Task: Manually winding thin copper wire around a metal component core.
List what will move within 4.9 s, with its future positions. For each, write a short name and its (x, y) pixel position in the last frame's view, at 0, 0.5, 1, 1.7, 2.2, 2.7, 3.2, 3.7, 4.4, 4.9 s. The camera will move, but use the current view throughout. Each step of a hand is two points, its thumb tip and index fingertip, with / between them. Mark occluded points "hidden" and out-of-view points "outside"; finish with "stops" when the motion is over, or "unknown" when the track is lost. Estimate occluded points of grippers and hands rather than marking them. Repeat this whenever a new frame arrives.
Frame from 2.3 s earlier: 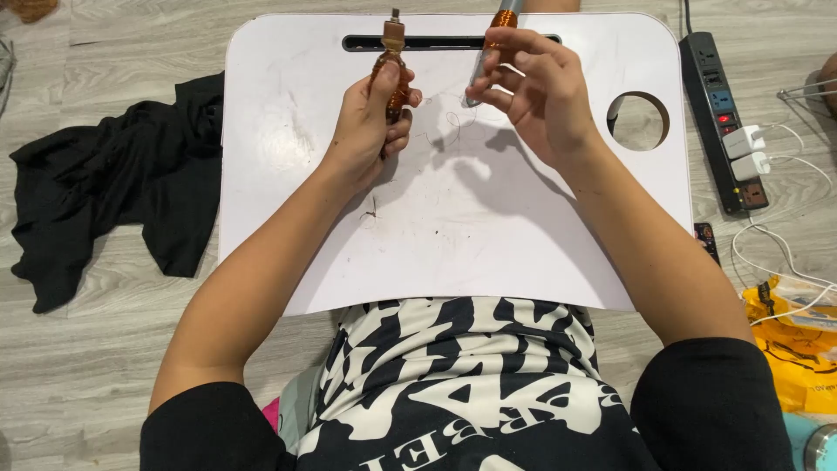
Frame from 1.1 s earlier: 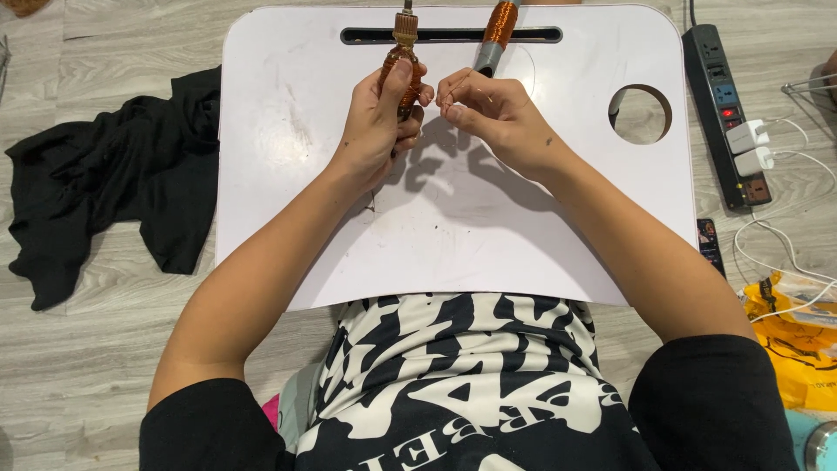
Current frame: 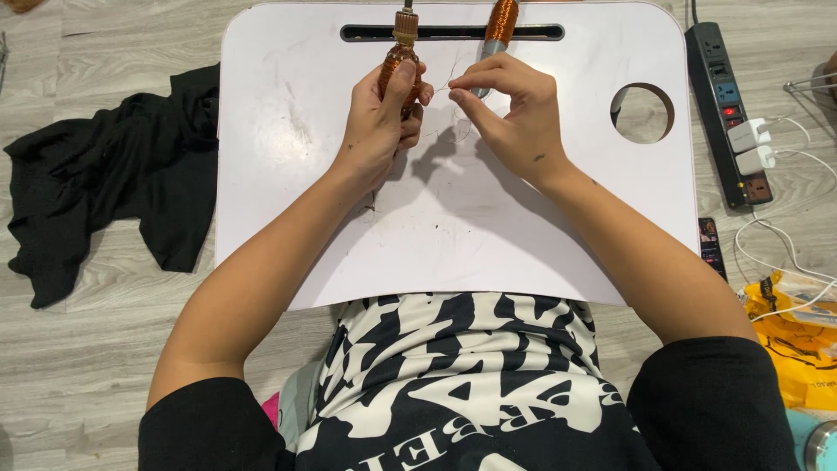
thin copper wire strand: (445, 88) (447, 85) (453, 88) (453, 92) (454, 83) (452, 87) (450, 66) (453, 109) (452, 74) (450, 80)
left hand: (409, 63)/(427, 74) (412, 63)/(425, 76) (414, 68)/(423, 77) (412, 67)/(406, 90) (410, 65)/(405, 88) (411, 64)/(409, 81) (408, 63)/(405, 85) (415, 63)/(415, 87) (408, 63)/(405, 86) (407, 62)/(405, 89)
right hand: (453, 96)/(449, 89) (467, 90)/(456, 96) (481, 73)/(474, 36) (555, 30)/(532, 56) (534, 63)/(547, 68) (548, 21)/(533, 42) (565, 32)/(548, 49) (536, 62)/(538, 39) (545, 47)/(530, 23) (543, 36)/(557, 78)

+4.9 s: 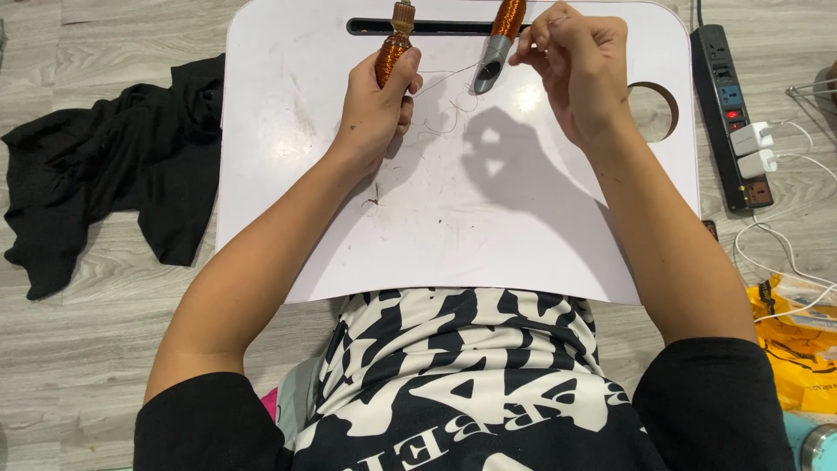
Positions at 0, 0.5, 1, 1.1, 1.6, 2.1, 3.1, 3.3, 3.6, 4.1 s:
copper-wound metal motor armature: (394, 58) (394, 58) (396, 58) (396, 57) (394, 55) (396, 55) (395, 59) (369, 43) hidden hidden
thin copper wire strand: (458, 72) (458, 72) (457, 70) (457, 70) (453, 63) (453, 85) (463, 116) (464, 114) (425, 142) (389, 159)
left hand: (414, 52)/(411, 80) (416, 52)/(411, 79) (420, 52)/(416, 76) (420, 52)/(416, 76) (417, 51)/(413, 76) (419, 51)/(420, 72) (418, 58)/(417, 77) (395, 39)/(396, 58) outside/(290, 6) outside/(144, 6)
right hand: (554, 28)/(566, 72) (569, 44)/(533, 17) (560, 9)/(558, 72) (568, 21)/(561, 60) (541, 24)/outside (579, 17)/(527, 36) (484, 120)/(530, 136) (502, 121)/(524, 132) (454, 168)/(481, 197) (458, 211)/(478, 235)

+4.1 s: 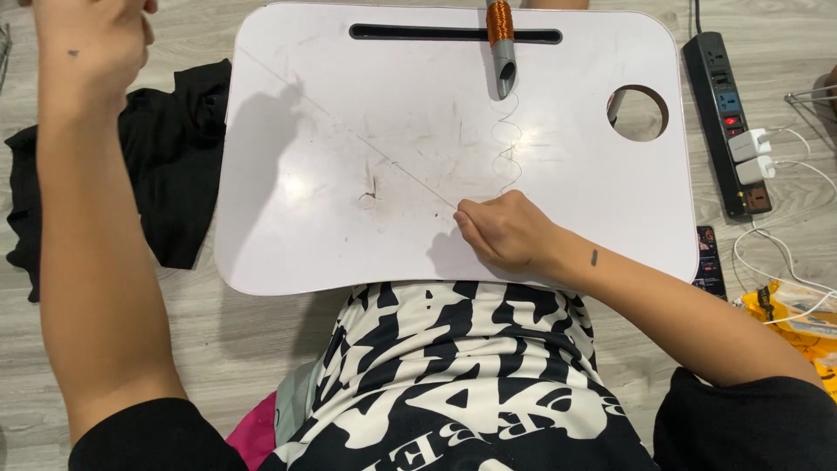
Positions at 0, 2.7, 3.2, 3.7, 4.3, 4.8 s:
copper-wound metal motor armature: hidden hidden (207, 15) (434, 76) (446, 169) (422, 89)
thin copper wire strand: (392, 161) (414, 129) (301, 155) (532, 108) (460, 134) (447, 127)
right hand: (460, 212)/(479, 236) (553, 152)/(579, 168) (569, 140)/(544, 98) (459, 124)/(457, 120) (470, 117)/(473, 117) (451, 154)/(454, 154)

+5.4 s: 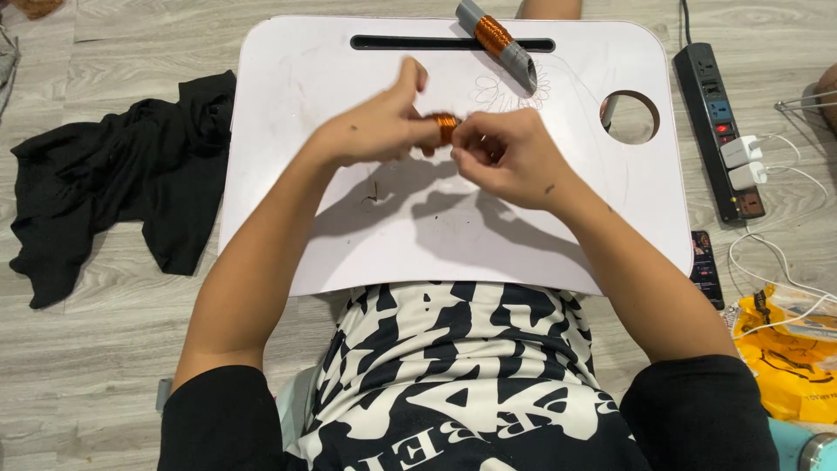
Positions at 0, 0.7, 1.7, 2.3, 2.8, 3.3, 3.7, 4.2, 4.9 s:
copper-wound metal motor armature: (441, 130) (445, 146) (427, 107) (440, 112) (439, 180) (428, 90) (436, 190) (433, 114) (417, 66)
thin copper wire strand: (454, 148) (461, 151) (448, 141) (456, 138) (455, 152) (450, 128) (448, 152) (453, 136) (474, 84)
left hand: (443, 129)/(426, 86) (447, 148)/(437, 107) (401, 110)/(410, 57) (427, 114)/(419, 65) (427, 178)/(436, 133) (404, 97)/(399, 50) (416, 187)/(439, 145) (425, 118)/(419, 88) (446, 82)/(437, 79)
right hand: (458, 161)/(456, 158) (466, 154)/(464, 152) (454, 156)/(450, 154) (461, 152)/(459, 150) (459, 145)/(460, 142) (459, 145)/(459, 143) (464, 140)/(461, 134) (460, 144)/(458, 142) (539, 75)/(531, 50)

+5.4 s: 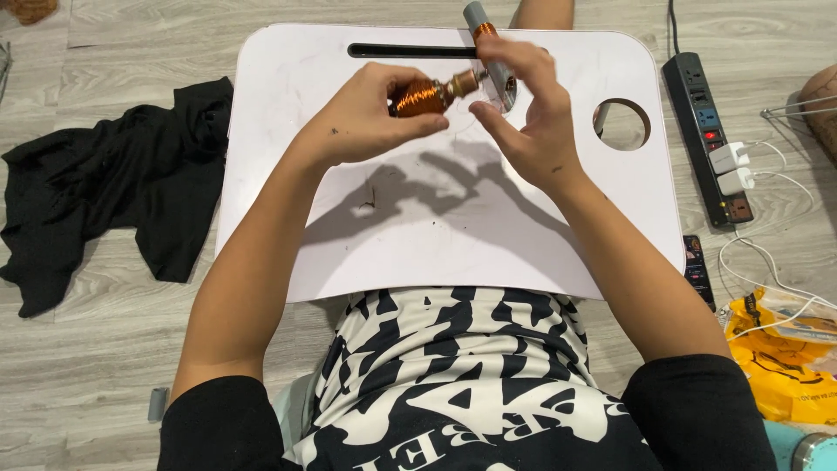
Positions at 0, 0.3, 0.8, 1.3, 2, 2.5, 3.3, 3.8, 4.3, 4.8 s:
copper-wound metal motor armature: (418, 98) (410, 102) (393, 76) (385, 61) (404, 77) (394, 70) (389, 69) (378, 51) (381, 64) (384, 71)
thin copper wire strand: (471, 115) (481, 118) (463, 112) (453, 71) (455, 80) (454, 96) (459, 92) (446, 97) (434, 102) (433, 112)
left hand: (441, 126)/(434, 113) (432, 130)/(423, 118) (429, 103)/(424, 82) (423, 66)/(415, 69) (441, 92)/(433, 79) (429, 85)/(423, 75) (422, 74)/(418, 81) (407, 48)/(413, 50) (416, 71)/(406, 73) (420, 77)/(410, 80)
right hand: (469, 109)/(479, 51) (484, 93)/(486, 76) (498, 108)/(490, 92) (471, 120)/(485, 54) (462, 123)/(462, 92) (480, 108)/(483, 100) (499, 93)/(505, 84) (483, 114)/(482, 109) (530, 75)/(542, 56) (547, 71)/(548, 47)

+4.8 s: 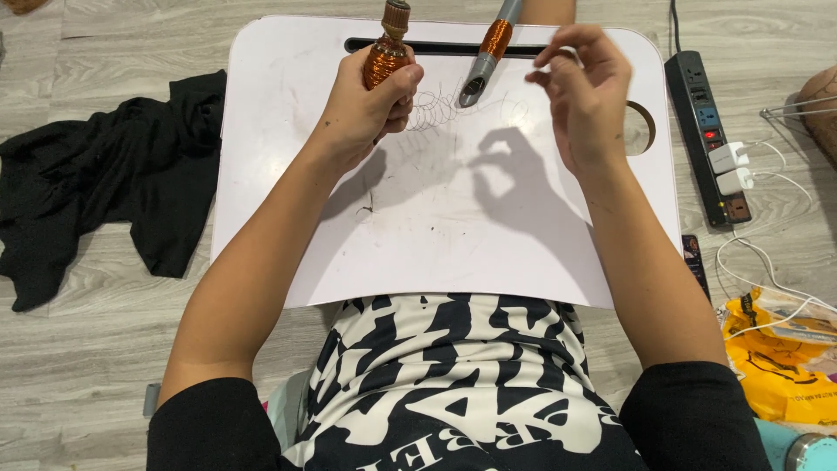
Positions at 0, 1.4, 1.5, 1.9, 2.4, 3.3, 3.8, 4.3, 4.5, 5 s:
copper-wound metal motor armature: (386, 65) (365, 55) (362, 52) (360, 53) (362, 51) (362, 50) (355, 49) stops
thin copper wire strand: (435, 107) (430, 100) (431, 100) (432, 100) (431, 100) (431, 100) (431, 85) stops
left hand: (422, 72)/(412, 75) (397, 56)/(387, 68) (390, 55)/(384, 65) (389, 54)/(383, 65) (388, 54)/(381, 67) (390, 54)/(381, 66) (382, 51)/(374, 65) (381, 48)/(373, 61) stops
right hand: (551, 66)/(553, 42) (659, 13)/(643, 20) (659, 12)/(646, 20) (661, 14)/(657, 4) (690, 18)/(676, 15) (723, 8)/(705, 17) (720, 13)/(698, 33) outside/(702, 3) outside outside/(728, 1)

